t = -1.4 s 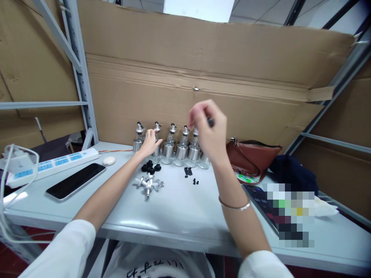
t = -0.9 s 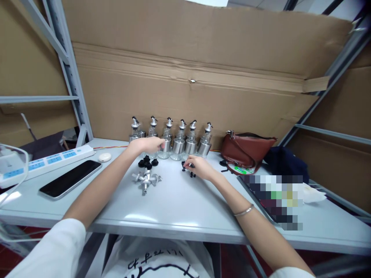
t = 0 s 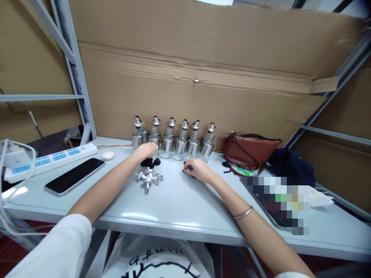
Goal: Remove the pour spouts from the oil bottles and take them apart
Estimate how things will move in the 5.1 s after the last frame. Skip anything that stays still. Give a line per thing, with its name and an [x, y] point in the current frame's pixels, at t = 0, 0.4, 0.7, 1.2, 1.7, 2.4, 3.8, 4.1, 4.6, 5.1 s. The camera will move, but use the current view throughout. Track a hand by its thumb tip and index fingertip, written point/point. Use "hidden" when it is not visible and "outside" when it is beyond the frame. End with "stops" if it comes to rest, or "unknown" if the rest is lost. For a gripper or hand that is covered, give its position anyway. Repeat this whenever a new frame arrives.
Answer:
silver metal pour spout body: [189, 168] [188, 169] [196, 163] [200, 166] [200, 167] [200, 167] [200, 171] [203, 162] [184, 161] [178, 163]
left hand: [147, 157]/[153, 156] [146, 159]/[152, 159] [147, 161]/[153, 160] [147, 161]/[152, 160] [147, 161]/[152, 160] [147, 162]/[152, 161] [148, 163]/[152, 161] [148, 160]/[153, 157] [174, 168]/[170, 160] [179, 174]/[175, 168]
right hand: [186, 170]/[184, 171] [185, 172]/[183, 172] [191, 165]/[190, 165] [197, 170]/[193, 172] [197, 172]/[194, 173] [194, 172]/[191, 174] [197, 181]/[195, 178] [192, 162]/[195, 170] [184, 159]/[183, 158] [181, 164]/[180, 162]

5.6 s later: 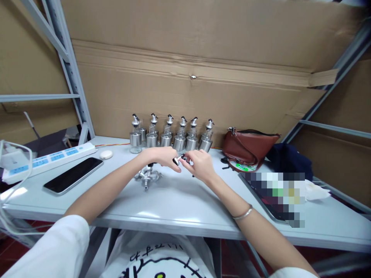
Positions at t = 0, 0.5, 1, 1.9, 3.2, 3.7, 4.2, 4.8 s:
silver metal pour spout body: [177, 161] [178, 152] [170, 149] [168, 151] [174, 157] [172, 160] [165, 153] [163, 157]
black spout flip lever: [184, 158] [190, 159] [195, 160] [190, 159] hidden hidden [188, 162] [188, 162]
small black spout tip: hidden hidden hidden hidden [181, 157] [182, 155] [187, 149] [193, 160]
black rubber spout stopper: [174, 161] [173, 152] [165, 149] [164, 150] [170, 157] [169, 162] [163, 156] [160, 158]
left hand: [179, 171]/[171, 167] [177, 160]/[174, 157] [169, 158]/[168, 148] [167, 160]/[162, 154] [177, 170]/[174, 161] [181, 158]/[178, 161] [171, 151]/[171, 150] [169, 154]/[168, 153]
right hand: [180, 159]/[185, 160] [207, 142]/[202, 151] [202, 159]/[195, 160] [196, 161]/[188, 158] [181, 159]/[182, 161] [182, 158]/[181, 160] [189, 151]/[185, 152] [195, 160]/[193, 160]

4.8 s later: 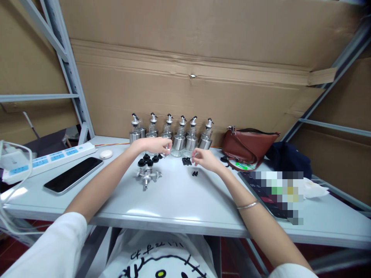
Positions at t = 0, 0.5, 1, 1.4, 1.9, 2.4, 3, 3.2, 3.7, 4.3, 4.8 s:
small black spout tip: [193, 159] [195, 169] [196, 169] [195, 169] [195, 173] [191, 176] [191, 176] [191, 177] [190, 176] [192, 179] [193, 181]
right hand: [194, 159]/[193, 159] [194, 169]/[197, 170] [198, 169]/[196, 170] [195, 168]/[197, 170] [193, 169]/[195, 173] [189, 176]/[191, 177] [188, 173]/[187, 176] [190, 176]/[186, 174] [190, 180]/[186, 177] [198, 178]/[194, 177] [190, 168]/[193, 170]

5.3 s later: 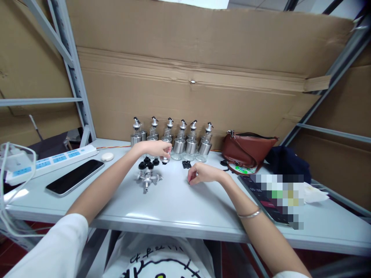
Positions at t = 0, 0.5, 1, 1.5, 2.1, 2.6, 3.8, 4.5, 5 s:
silver metal pour spout body: [165, 159] [165, 159] [166, 160] [179, 154] [189, 149] [188, 152] [183, 146] [160, 132] [164, 172]
small black spout tip: [190, 182] [199, 176] [199, 179] [199, 179] [199, 179] [199, 179] [199, 179] hidden hidden
black rubber spout stopper: [165, 163] [164, 163] [166, 164] [180, 158] [192, 153] [193, 154] [188, 149] [165, 158] hidden
left hand: [169, 158]/[167, 155] [169, 158]/[167, 155] [170, 157]/[167, 155] [180, 150]/[178, 150] [186, 149]/[187, 149] [184, 153]/[183, 150] [182, 141]/[176, 149] [158, 132]/[151, 138] [161, 168]/[164, 168]
right hand: [192, 184]/[190, 183] [199, 173]/[201, 175] [190, 168]/[199, 177] [181, 160]/[180, 160] [192, 148]/[188, 154] [190, 148]/[193, 156] [188, 146]/[187, 156] [169, 159]/[166, 159] [172, 157]/[166, 156]

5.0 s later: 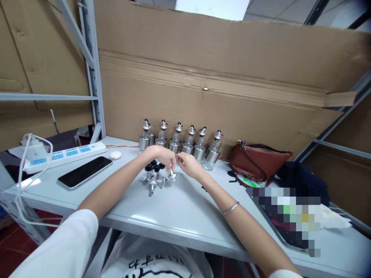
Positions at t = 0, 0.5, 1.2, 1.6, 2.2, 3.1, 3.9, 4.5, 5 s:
silver metal pour spout body: [172, 176] [165, 183] [167, 180] stops
glass oil bottle with steel sleeve: [144, 142] [144, 142] [144, 142] [145, 142] [190, 161] [184, 171] [188, 152] [195, 176] [187, 161]
silver pour spout with black lever and stopper: [147, 125] [147, 125] [147, 125] [150, 123] [193, 133] [182, 132] [177, 126] [186, 135] [184, 124]
left hand: [168, 172]/[171, 172] [164, 180]/[166, 179] [147, 122]/[141, 113] [153, 128]/[150, 126] [209, 136]/[198, 141] [193, 130]/[178, 138] [192, 123]/[183, 135] [194, 140]/[201, 143] [193, 125]/[190, 134]
right hand: [179, 161]/[174, 160] [174, 178]/[171, 178] [180, 168]/[172, 165] [190, 154]/[186, 153] [177, 169]/[184, 153] [181, 177]/[173, 172] [183, 158]/[190, 144] [197, 170]/[177, 171] [178, 162]/[180, 153]

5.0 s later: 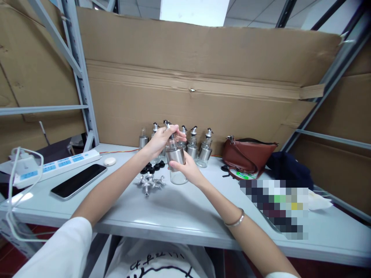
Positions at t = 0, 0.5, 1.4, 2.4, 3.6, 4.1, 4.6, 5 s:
glass oil bottle with steel sleeve: [176, 160] [182, 151] [175, 164] [181, 158] [137, 146] [140, 146] stops
silver pour spout with black lever and stopper: [168, 126] [170, 126] [139, 107] [141, 151] [108, 92] [125, 109] [140, 126] [156, 124]
left hand: [179, 126]/[179, 134] [182, 130]/[178, 133] [152, 114]/[148, 113] [144, 155]/[142, 152] [112, 93]/[113, 97] [131, 112]/[128, 115] [143, 132]/[140, 129] [156, 133]/[157, 130]
right hand: [169, 162]/[171, 154] [174, 157]/[186, 142] [176, 159]/[171, 160] [178, 154]/[178, 152] [137, 148]/[138, 134] [138, 147]/[136, 141] [154, 144]/[153, 146] [157, 132]/[158, 119]

